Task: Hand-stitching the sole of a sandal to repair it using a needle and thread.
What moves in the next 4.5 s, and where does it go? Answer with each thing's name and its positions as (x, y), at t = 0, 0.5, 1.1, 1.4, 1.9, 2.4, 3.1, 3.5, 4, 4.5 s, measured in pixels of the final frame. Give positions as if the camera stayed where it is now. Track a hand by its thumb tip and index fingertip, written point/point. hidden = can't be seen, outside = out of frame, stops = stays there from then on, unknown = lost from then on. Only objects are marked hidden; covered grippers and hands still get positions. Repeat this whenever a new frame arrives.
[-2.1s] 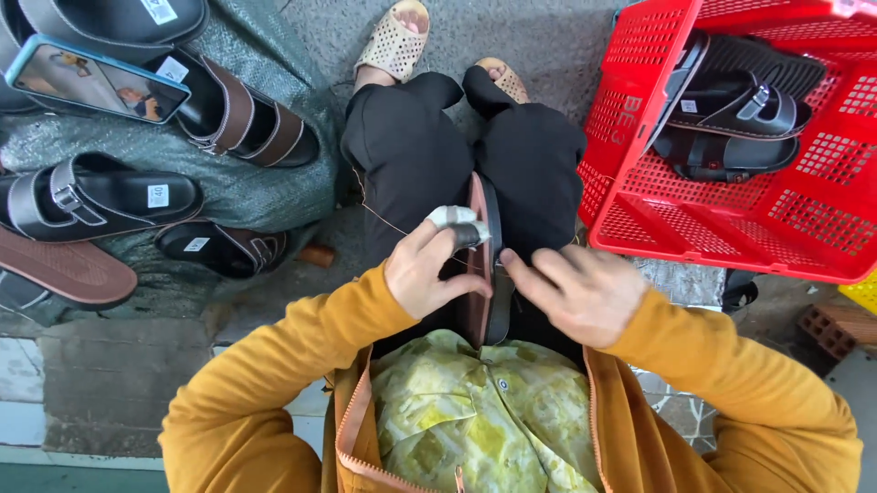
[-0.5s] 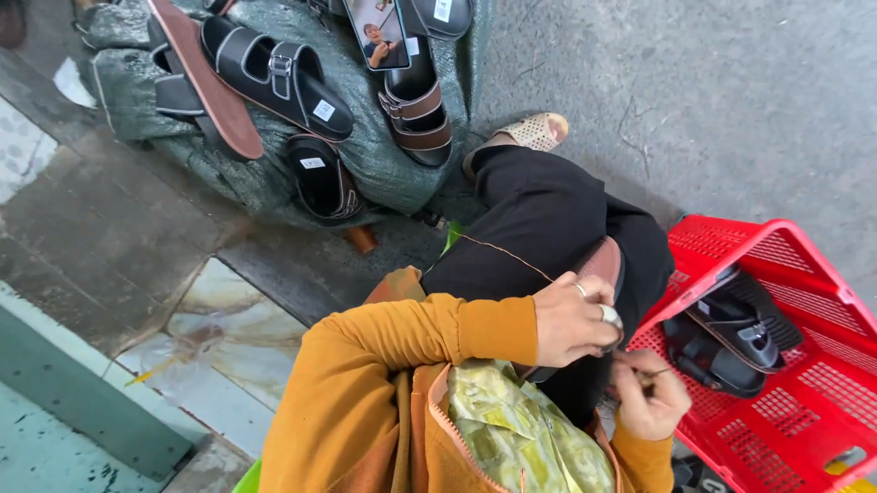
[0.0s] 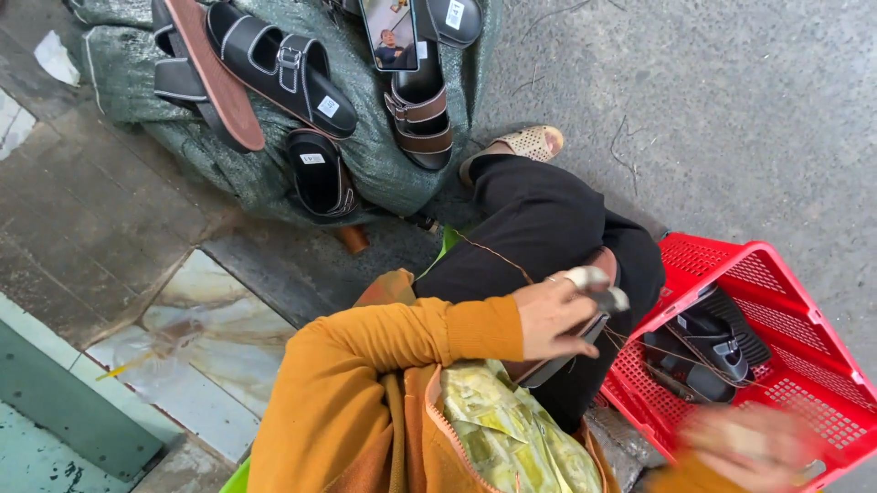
black sandal with reddish-brown sole: (575, 329) (566, 322) (561, 330) (576, 328) (597, 333) (600, 331) stops
stitching awl needle: (610, 364) (609, 365) (620, 357) (634, 347) (662, 343) (668, 344) (673, 346) stops
brown thread: (504, 260) (487, 260) (580, 235) (548, 213) (548, 213) (548, 213) (548, 213) (548, 213) (565, 211) (574, 206)
left hand: (597, 360)/(593, 314) (564, 334)/(547, 329) (600, 180)/(585, 204) (473, 166)/(450, 125) (462, 85)/(427, 58) (458, 117)/(427, 86) (459, 100)/(424, 76) (474, 136)/(450, 119) (519, 197)/(516, 185) (505, 176)/(500, 176)
right hand: (655, 414)/(692, 422) (590, 376)/(615, 332) (601, 355)/(600, 335) (633, 346)/(643, 326) (660, 335)/(657, 323) (667, 330)/(663, 321) (672, 331)/(669, 320) stops

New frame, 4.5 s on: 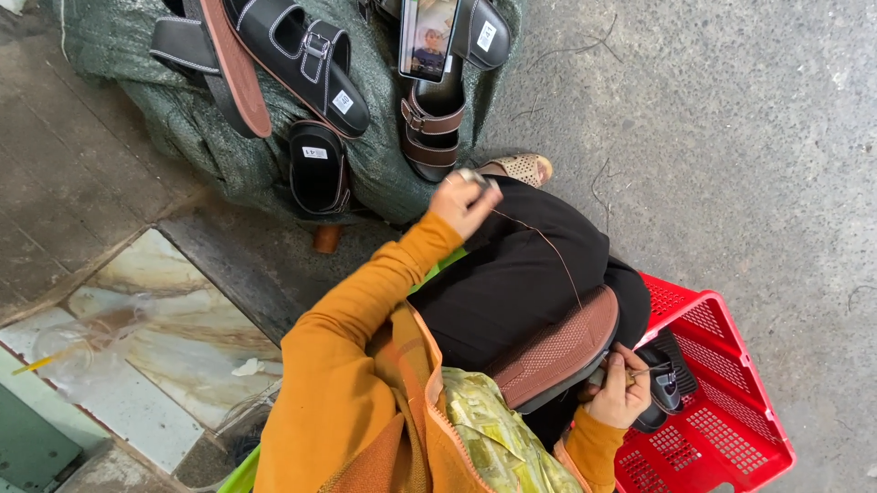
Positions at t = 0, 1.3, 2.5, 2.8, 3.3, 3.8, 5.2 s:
left hand: (495, 194)/(488, 193) (446, 139)/(420, 95) (448, 139)/(421, 102) (451, 139)/(425, 100) (451, 125)/(424, 101) (451, 125)/(427, 96) (464, 90)/(430, 71)

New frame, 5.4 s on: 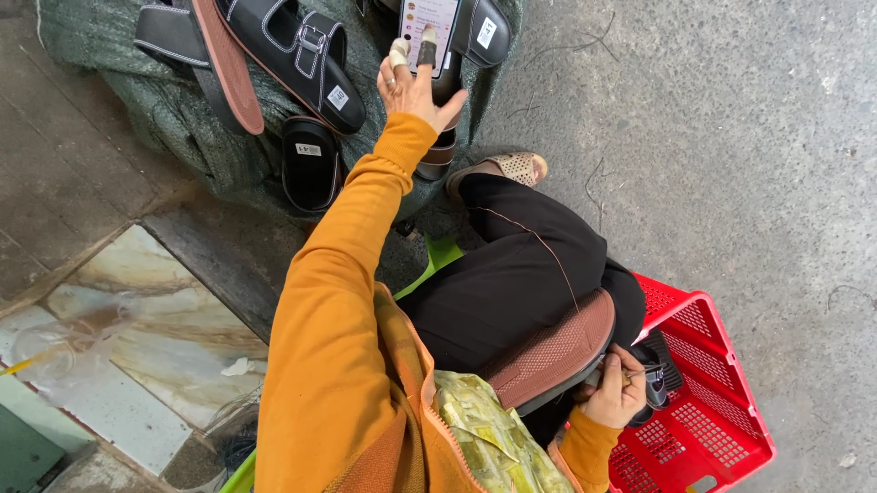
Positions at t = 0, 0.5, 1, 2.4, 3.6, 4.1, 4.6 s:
black sandal with reddish-brown sole: (555, 353) (555, 353) (555, 353) (544, 347) (540, 340) (580, 330) (583, 341)
stitching awl needle: (618, 374) (618, 374) (620, 373) (603, 365) (600, 360) (596, 361) (590, 349)
brown thread: (539, 237) (539, 237) (539, 237) (539, 237) (539, 237) (578, 255) (591, 276)
left hand: (463, 92)/(429, 60) (451, 133)/(425, 87) (449, 119)/(423, 91) (502, 230)/(511, 194) (450, 150)/(437, 97) (570, 361)/(595, 313) (578, 366)/(600, 308)
right hand: (619, 359)/(617, 351) (619, 359)/(617, 350) (621, 359)/(619, 350) (605, 351)/(605, 342) (599, 346)/(601, 337) (585, 358)/(600, 340) (598, 367)/(594, 333)

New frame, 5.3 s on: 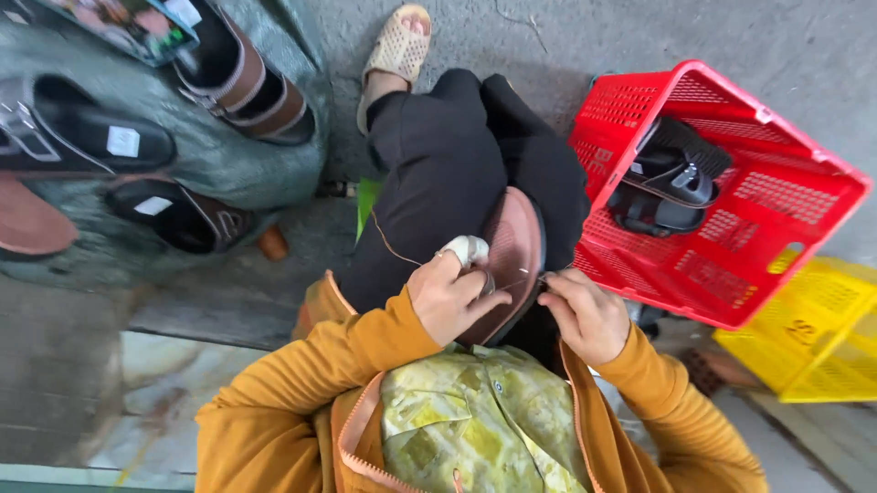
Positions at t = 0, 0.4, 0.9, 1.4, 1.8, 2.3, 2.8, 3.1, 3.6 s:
black sandal with reddish-brown sole: (510, 267) (512, 267) (496, 277) (493, 273) (507, 270) (535, 258) (541, 267) (520, 274) (530, 264)
stitching awl needle: (547, 279) (552, 285) (525, 276) (534, 282) (536, 277) (549, 275) (561, 273) (568, 272) (547, 277)
brown thread: (395, 251) (378, 264) (381, 257) (370, 260) (387, 264) (429, 245) (594, 271) (519, 277) (480, 220)
left hand: (515, 305)/(491, 282) (513, 333)/(499, 292) (516, 321)/(509, 248) (486, 314)/(463, 296) (495, 281)/(499, 261) (545, 286)/(561, 273) (553, 306)/(527, 308) (504, 289)/(488, 281) (516, 95)/(534, 144)
right hand: (540, 298)/(545, 275) (548, 300)/(546, 274) (531, 289)/(518, 263) (532, 296)/(534, 268) (531, 287)/(534, 261) (607, 309)/(575, 287) (723, 289)/(691, 275) (593, 294)/(598, 255) (565, 288)/(548, 285)

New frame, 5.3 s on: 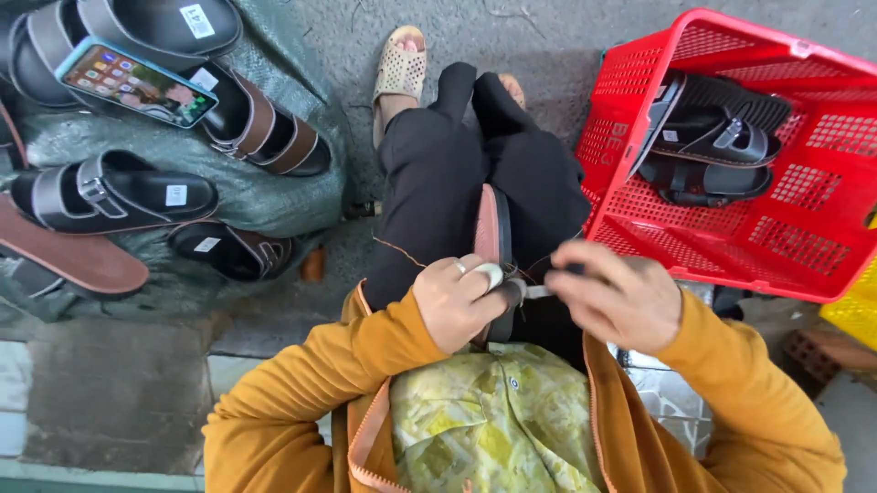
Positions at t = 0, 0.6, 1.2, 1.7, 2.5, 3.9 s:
black sandal with reddish-brown sole: (496, 257) (516, 263) (520, 287) (498, 247) (438, 240) (512, 244)
brown thread: (401, 251) (411, 247) (562, 264) (550, 235) (550, 235) (478, 210)
left hand: (514, 279)/(517, 293) (531, 312)/(520, 296) (511, 307)/(502, 209) (476, 269)/(478, 212) (422, 308)/(406, 254) (436, 115)/(449, 143)
right hand: (577, 297)/(549, 284) (550, 300)/(548, 263) (777, 475)/(774, 478) (676, 269)/(700, 253) (554, 263)/(563, 262) (543, 283)/(531, 264)

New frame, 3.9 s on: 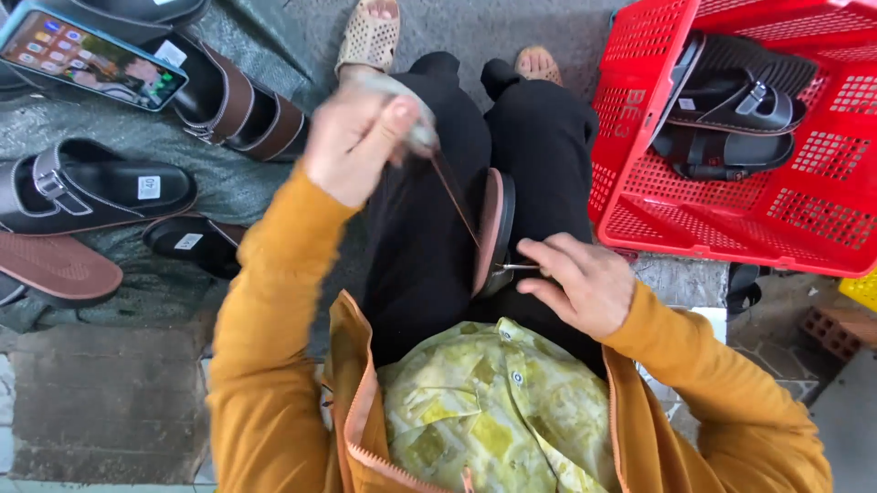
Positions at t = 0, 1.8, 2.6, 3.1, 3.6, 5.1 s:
brown thread: (456, 201) (545, 259) (394, 256) (504, 281) (443, 190) (394, 249)
left hand: (407, 103)/(421, 131) (494, 315)/(482, 303) (493, 316)/(476, 310) (487, 282)/(472, 286) (411, 115)/(422, 119) (504, 291)/(491, 297)
right hand: (528, 275)/(515, 256) (768, 281)/(739, 268) (575, 266)/(562, 253) (541, 295)/(542, 231) (535, 276)/(513, 246) (550, 282)/(529, 269)

